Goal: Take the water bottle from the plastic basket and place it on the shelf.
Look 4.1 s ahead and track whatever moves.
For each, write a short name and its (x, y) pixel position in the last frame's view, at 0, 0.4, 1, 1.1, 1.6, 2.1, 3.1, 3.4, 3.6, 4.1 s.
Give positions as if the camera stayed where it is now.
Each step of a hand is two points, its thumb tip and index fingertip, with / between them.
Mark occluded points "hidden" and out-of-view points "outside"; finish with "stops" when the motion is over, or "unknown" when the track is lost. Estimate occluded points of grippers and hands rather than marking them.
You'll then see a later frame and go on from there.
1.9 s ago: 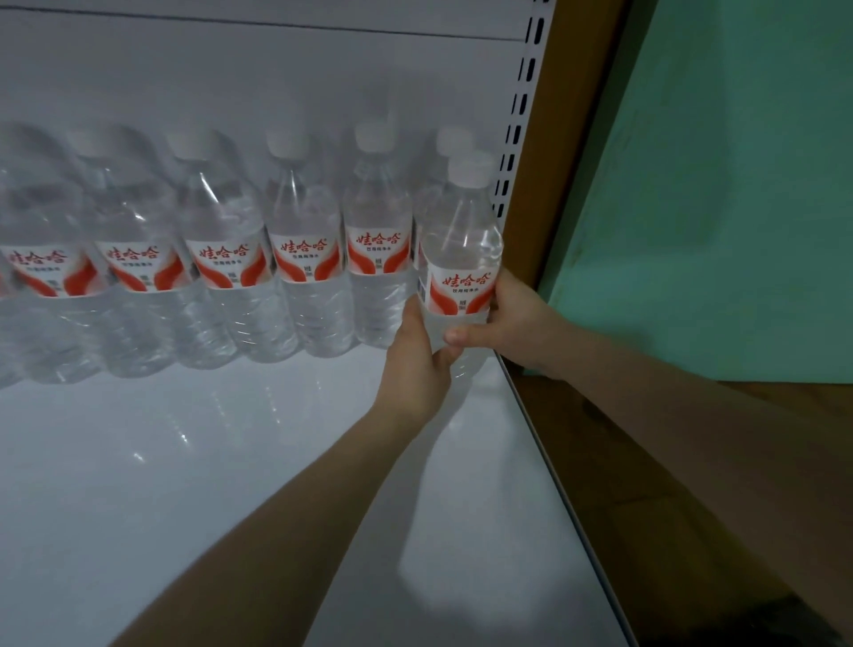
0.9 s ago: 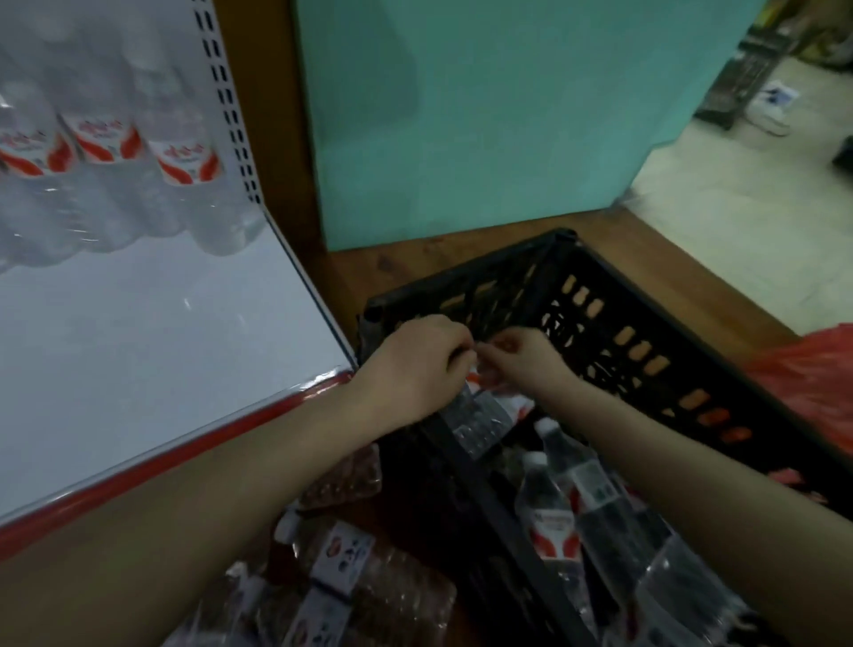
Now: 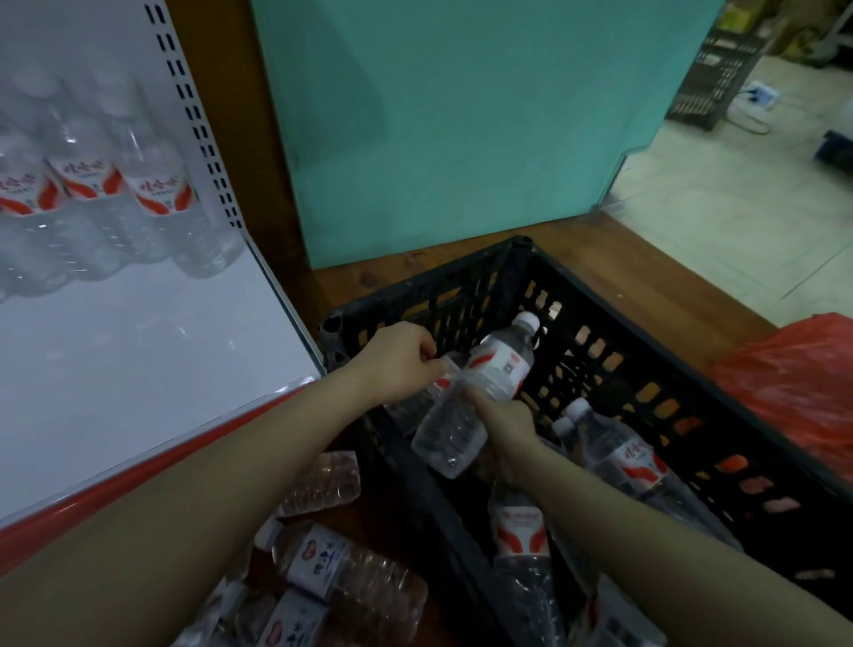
clear water bottle with red and white label: (477, 394) (412, 257) (101, 275) (79, 270) (80, 219) (97, 196) (107, 205) stops
left hand: (447, 361)/(437, 370) (418, 301)/(442, 293) (182, 343)/(127, 281) (152, 333)/(94, 274) (132, 260)/(93, 229) (133, 237)/(112, 215) (277, 237)/(278, 227) (501, 361)/(489, 365) (521, 437)/(497, 441) (517, 445)/(489, 447)
right hand: (459, 389)/(467, 397) (400, 294)/(386, 271) (116, 331)/(121, 294) (93, 324)/(102, 276) (99, 262)/(126, 261) (118, 241)/(155, 240) (311, 224)/(308, 233) (503, 369)/(511, 389) (503, 485)/(519, 483) (488, 474)/(512, 480)

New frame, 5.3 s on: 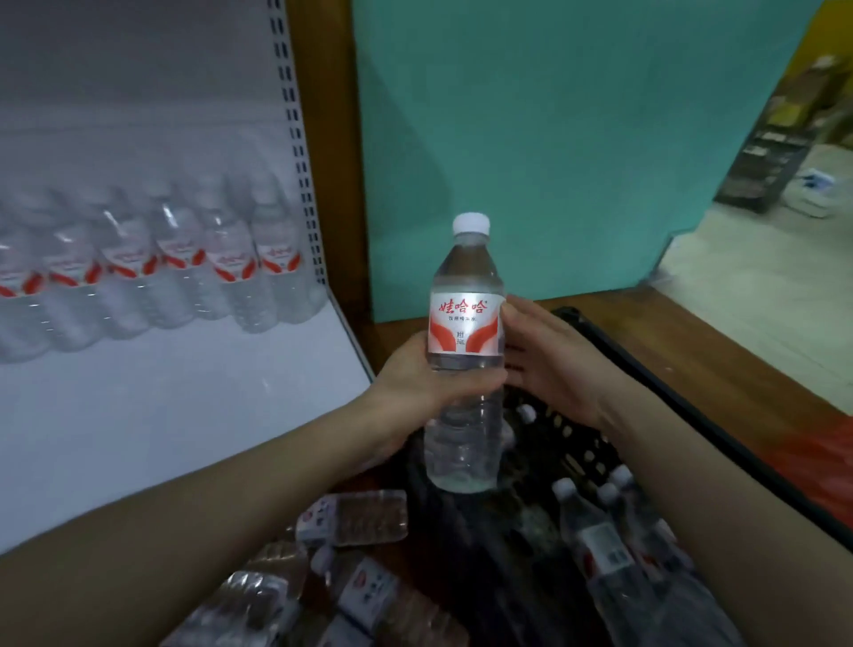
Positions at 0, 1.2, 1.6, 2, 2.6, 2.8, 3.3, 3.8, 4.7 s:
clear water bottle with red and white label: (465, 354) (167, 294) (181, 274) (184, 268) (177, 270) stops
clear water bottle with red and white label: (676, 612) (676, 612) (676, 612) (676, 612) (676, 612) (676, 612) (676, 612) outside (636, 380)
left hand: (504, 378)/(498, 345) (200, 335)/(157, 284) (204, 313)/(186, 291) (206, 308)/(187, 286) (215, 326)/(212, 322) (282, 310)/(283, 301) (565, 425)/(556, 421) (626, 537)/(601, 531) (596, 365)/(536, 370)
right hand: (490, 308)/(468, 306) (180, 324)/(192, 308) (193, 312)/(217, 320) (203, 313)/(216, 329) (240, 303)/(230, 305) (309, 286)/(305, 287) (579, 450)/(596, 461) outside/(650, 617) (579, 402)/(594, 408)

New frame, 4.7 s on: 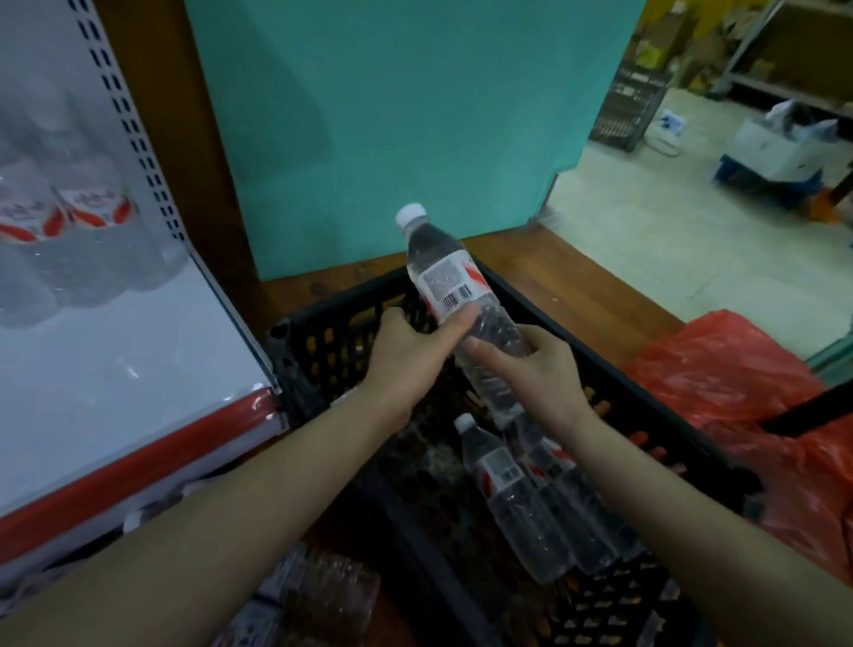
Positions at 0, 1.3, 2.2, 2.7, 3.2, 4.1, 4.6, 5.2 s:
clear water bottle with red and white label: (467, 310) outside outside outside outside outside stops
left hand: (475, 301)/(424, 313) outside outside outside outside (341, 284)/(348, 279) (377, 367)/(373, 372) (369, 338)/(376, 329)
right hand: (462, 341)/(479, 344) outside outside outside outside (347, 286)/(341, 285) (376, 391)/(381, 402) (366, 387)/(380, 401)

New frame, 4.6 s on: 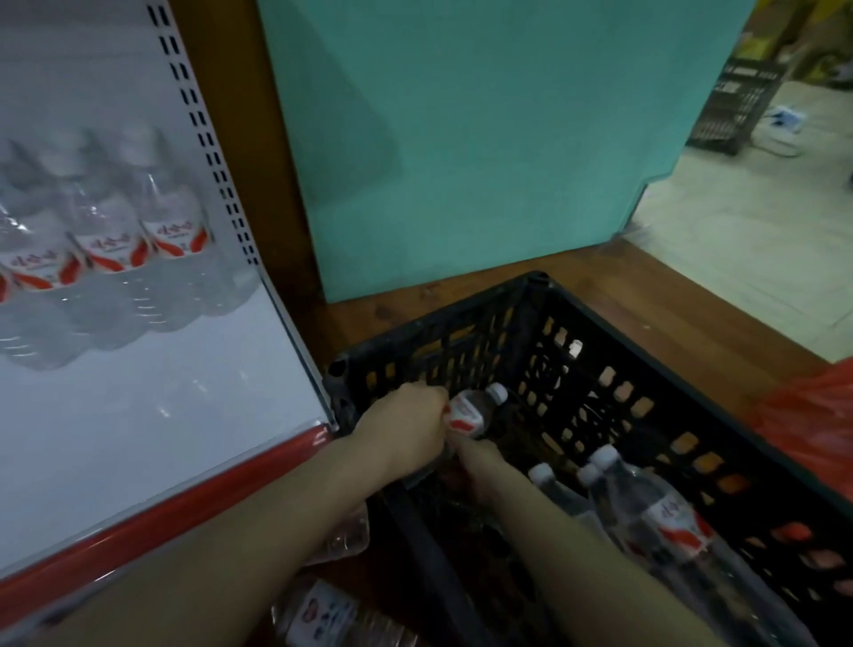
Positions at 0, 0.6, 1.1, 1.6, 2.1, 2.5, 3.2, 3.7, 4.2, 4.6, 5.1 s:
clear water bottle with red and white label: (450, 427) (450, 435) (492, 366) (248, 312) outside outside outside outside outside outside outside
left hand: (442, 412)/(437, 417) (434, 379)/(442, 368) (469, 349)/(443, 335) (329, 366)/(294, 264) outside/(38, 386) outside outside outside outside outside/(7, 344) (536, 408)/(529, 395)
right hand: (439, 432)/(443, 443) (427, 426)/(442, 441) (476, 376)/(490, 357) (260, 276)/(280, 282) outside/(27, 359) outside outside outside (2, 387)/outside (55, 356)/(51, 350) (530, 382)/(530, 390)

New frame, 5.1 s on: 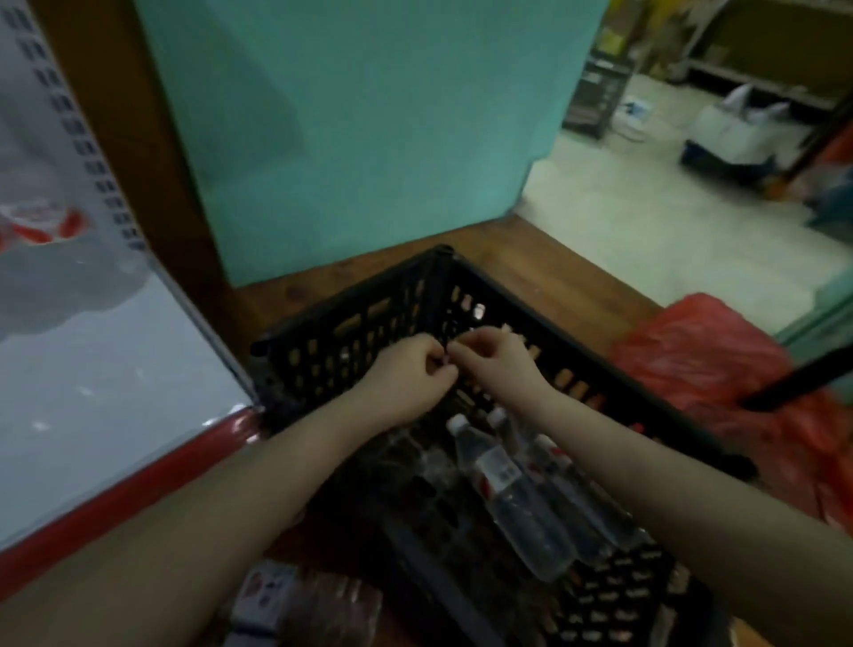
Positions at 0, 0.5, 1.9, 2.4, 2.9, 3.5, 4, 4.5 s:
clear water bottle with red and white label: (513, 496) (514, 495) (109, 293) outside outside outside outside outside
left hand: (454, 362)/(447, 353) (484, 427)/(474, 440) (250, 327)/(189, 263) outside outside outside outside outside
right hand: (447, 341)/(447, 349) (490, 476)/(495, 460) (164, 266)/(182, 250) outside outside outside outside outside

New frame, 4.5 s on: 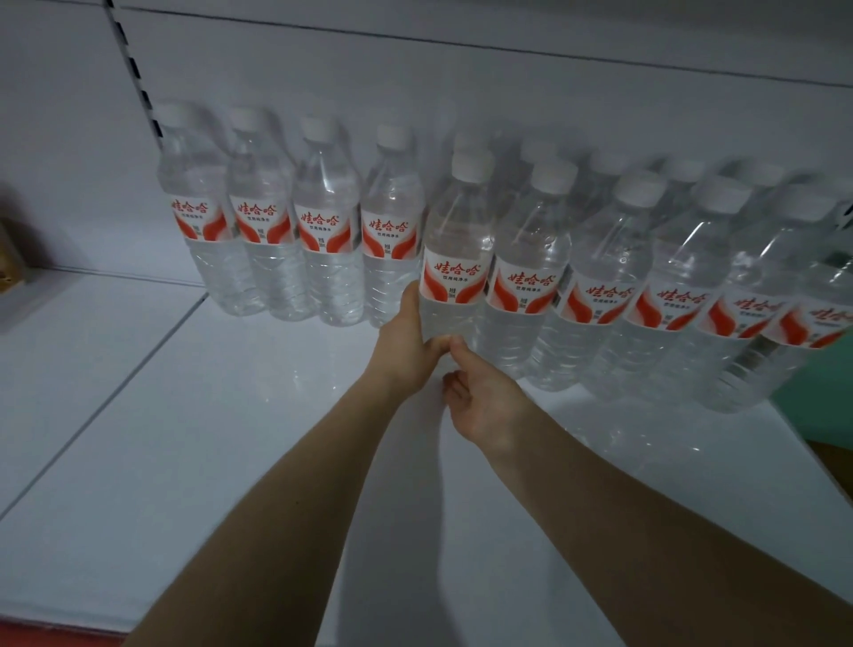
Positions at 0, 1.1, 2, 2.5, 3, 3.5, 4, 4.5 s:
clear water bottle with red and white label: hidden hidden hidden hidden hidden (809, 530) (364, 344) (367, 310)

